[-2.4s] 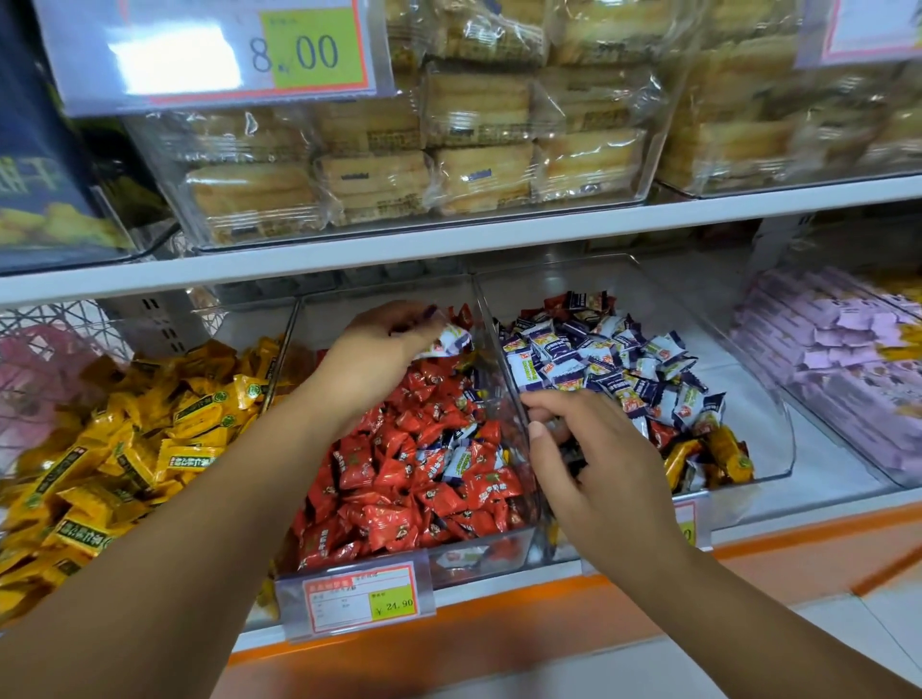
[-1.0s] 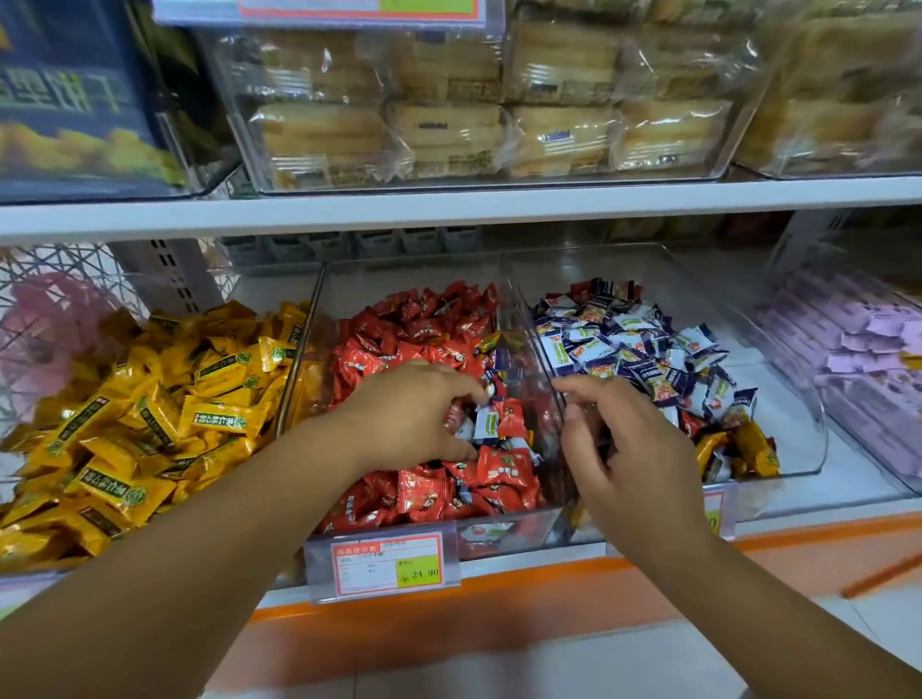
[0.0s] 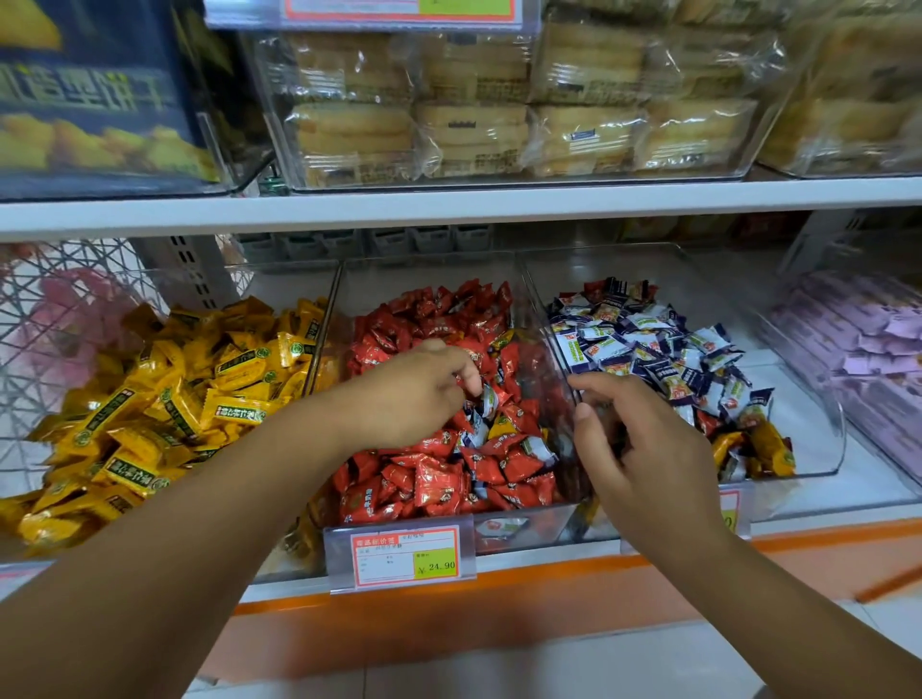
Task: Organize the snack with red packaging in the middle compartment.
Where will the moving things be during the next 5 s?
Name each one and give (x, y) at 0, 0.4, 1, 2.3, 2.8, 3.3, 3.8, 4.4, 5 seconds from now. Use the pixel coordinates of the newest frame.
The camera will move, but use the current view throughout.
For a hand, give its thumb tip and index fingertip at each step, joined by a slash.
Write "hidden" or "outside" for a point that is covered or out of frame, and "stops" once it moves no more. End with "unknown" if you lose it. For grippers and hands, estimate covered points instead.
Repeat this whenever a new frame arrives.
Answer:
bunch of white and navy candies: (486, 404) (488, 419) (482, 351) (455, 379) (495, 397) (486, 411) (457, 378) (474, 415) (590, 271)
left hand: (466, 388)/(482, 391) (486, 439)/(480, 415) (475, 370)/(465, 358) (482, 418)/(491, 381) (509, 426)/(515, 385) (492, 451)/(502, 386) (466, 400)/(482, 379) (481, 454)/(487, 423) (608, 290)/(578, 278)
right hand: (587, 405)/(570, 377) (584, 406)/(568, 376) (585, 403)/(571, 374) (583, 402)/(568, 375) (584, 403)/(568, 374) (585, 404)/(568, 375) (586, 403)/(572, 376) (584, 404)/(570, 375) (583, 402)/(584, 395)

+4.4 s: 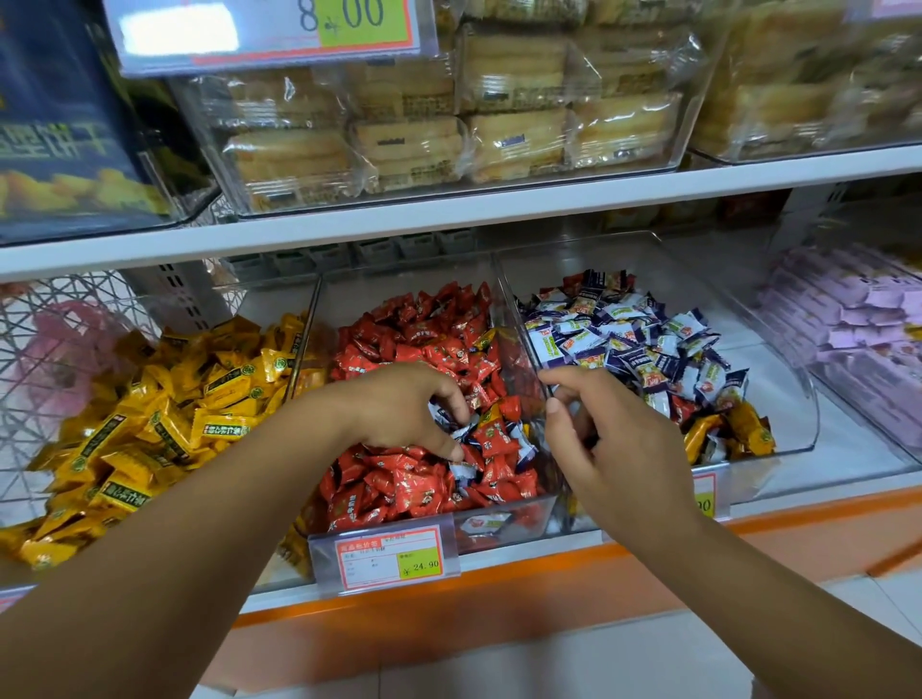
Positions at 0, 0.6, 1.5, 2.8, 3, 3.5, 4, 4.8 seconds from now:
bunch of white and navy candies: (444, 417) (537, 273) hidden hidden hidden hidden hidden hidden
navy and white wrapped candy: hidden hidden hidden hidden (353, 462) (403, 485) (400, 419) (443, 468)
left hand: (464, 453)/(470, 422) (572, 284)/(546, 275) (352, 526)/(364, 508) (295, 531)/(319, 442) (295, 530)/(316, 436) (293, 530)/(314, 434) (314, 537)/(329, 453) (327, 571)/(360, 514)
right hand: (553, 398)/(540, 371) (551, 397)/(554, 389) (418, 478)/(373, 441) (343, 522)/(335, 520) (348, 468)/(340, 466) (392, 500)/(362, 495) (389, 431)/(355, 423) (394, 516)/(421, 448)

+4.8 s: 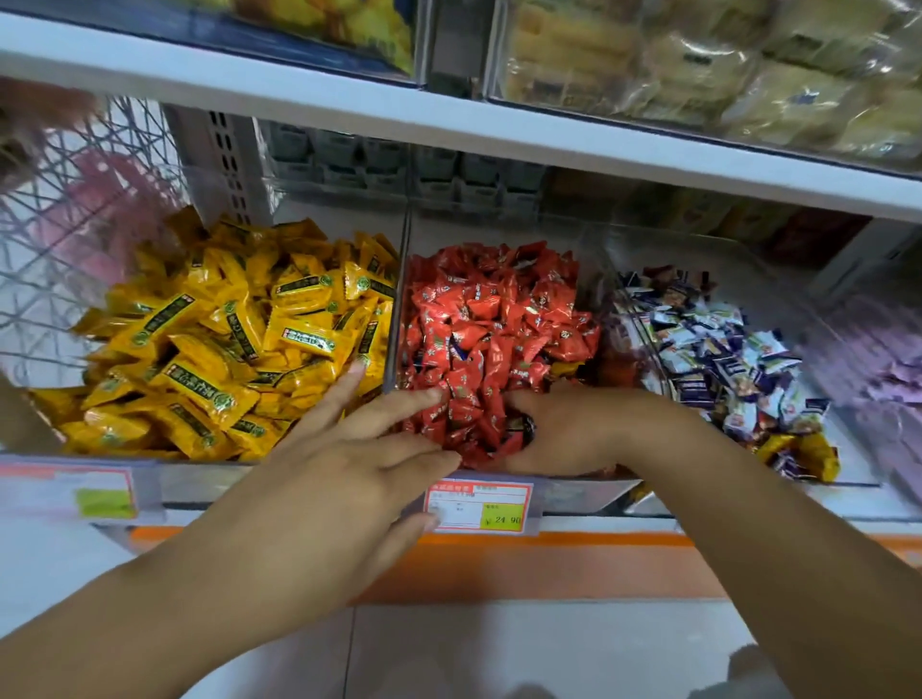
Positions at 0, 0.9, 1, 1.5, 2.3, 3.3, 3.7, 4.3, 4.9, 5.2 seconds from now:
navy and white wrapped candy: (520, 428) (521, 291) hidden hidden hidden hidden hidden hidden hidden hidden
bunch of white and navy candies: hidden hidden (500, 355) (529, 375) (507, 340) (484, 312) (456, 293) (529, 292) hidden hidden
left hand: (431, 506)/(453, 457) (435, 521)/(451, 465) (433, 524)/(451, 465) (421, 432)/(424, 345) (406, 451)/(391, 314) (401, 442)/(379, 385) (402, 441)/(382, 385) (407, 440)/(380, 389) (406, 446)/(375, 394) (408, 452)/(379, 397)
right hand: (473, 465)/(488, 403) (464, 299)/(471, 277) (479, 298)/(471, 259) (505, 388)/(503, 350) (490, 349)/(478, 315) (468, 314)/(485, 316) (433, 298)/(436, 282) (493, 295)/(505, 287) (688, 280)/(691, 273) (549, 396)/(517, 346)

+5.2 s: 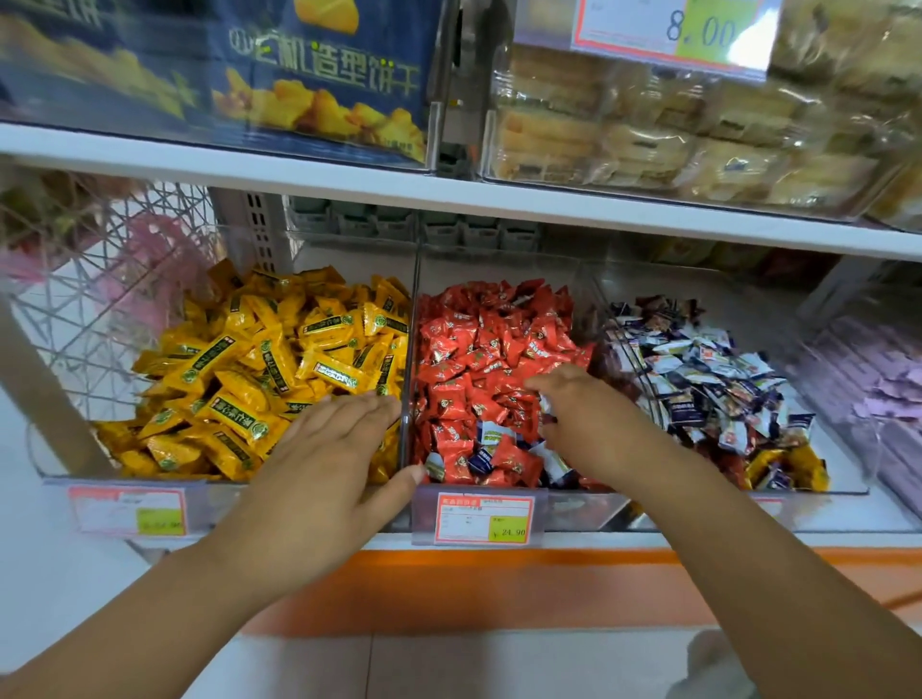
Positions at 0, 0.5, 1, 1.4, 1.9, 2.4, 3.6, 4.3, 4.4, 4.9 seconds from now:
bunch of white and navy candies: (491, 442) (499, 442) (544, 402) (556, 429) (541, 425) (698, 338) hidden hidden hidden hidden
bunch of white and navy candies: hidden hidden hidden hidden hidden hidden (437, 456) (445, 383) (446, 390) (499, 370)
left hand: (424, 469)/(396, 423) (422, 464)/(403, 398) (422, 467)/(400, 408) (422, 466)/(398, 412) (420, 467)/(397, 403) (425, 462)/(392, 423) (414, 467)/(391, 422) (416, 461)/(396, 419) stops
right hand: (551, 419)/(519, 373) (490, 456)/(469, 426) (523, 415)/(500, 401) (552, 435)/(544, 430) (513, 449)/(528, 431) (654, 349)/(687, 318) (429, 474)/(407, 446) (433, 382)/(427, 361) (427, 398)/(418, 379) (473, 374)/(469, 379)

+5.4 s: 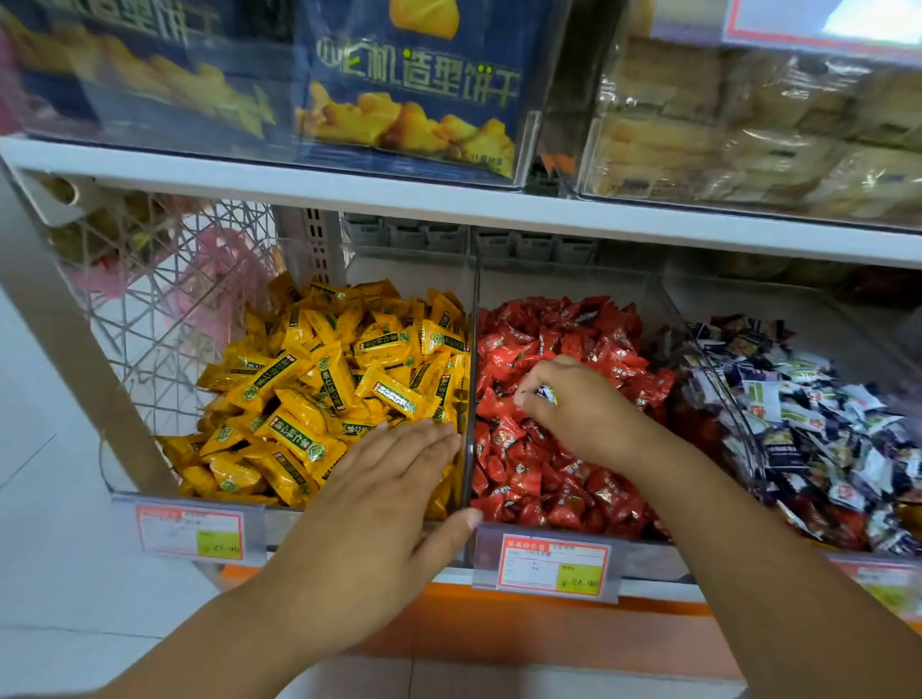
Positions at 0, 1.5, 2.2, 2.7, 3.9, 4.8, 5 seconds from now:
bunch of white and navy candies: (545, 395) (579, 385) hidden hidden hidden hidden hidden
yellow wrapped snack: hidden hidden hidden hidden (621, 371) (379, 410) (379, 410)
yellow wrapped snack: hidden hidden hidden hidden (585, 392) (364, 379) (364, 379)
left hand: (477, 499)/(458, 445) (486, 502)/(466, 403) (505, 495)/(474, 390) (490, 494)/(468, 395) (490, 496)/(470, 388) (482, 506)/(462, 430) (480, 502)/(459, 430)
right hand: (515, 392)/(515, 401) (566, 379)/(562, 379) (693, 369)/(659, 343) (587, 484)/(553, 409) (609, 388)/(600, 363) (481, 339)/(465, 299) (577, 466)/(577, 408)

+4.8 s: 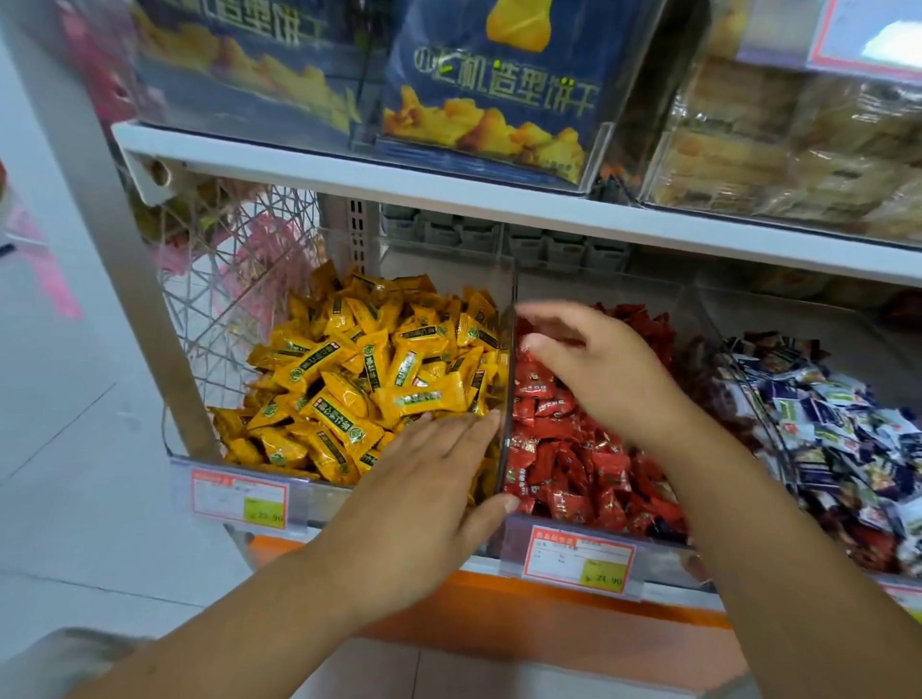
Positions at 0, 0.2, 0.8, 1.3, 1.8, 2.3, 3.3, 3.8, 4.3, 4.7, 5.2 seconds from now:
bunch of white and navy candies: hidden hidden hidden (553, 361) (553, 361) (549, 380) (681, 387) (793, 404) hidden hidden hidden
left hand: (516, 497)/(496, 424) (513, 493)/(492, 424) (517, 492)/(492, 427) (516, 493)/(500, 422) (517, 492)/(496, 419) (515, 480)/(490, 420) (537, 489)/(511, 378) (535, 454)/(513, 357) (537, 458)/(517, 366) (533, 473)/(510, 368) (540, 464)/(510, 367)
right hand: (521, 338)/(508, 297) (605, 468)/(606, 412) (603, 458)/(601, 385) (625, 372)/(603, 355) (589, 453)/(586, 446) (531, 404)/(525, 331) (656, 373)/(644, 345) (798, 407)/(781, 368) (745, 357)/(723, 333) (586, 406)/(565, 391) (862, 409)/(844, 383)

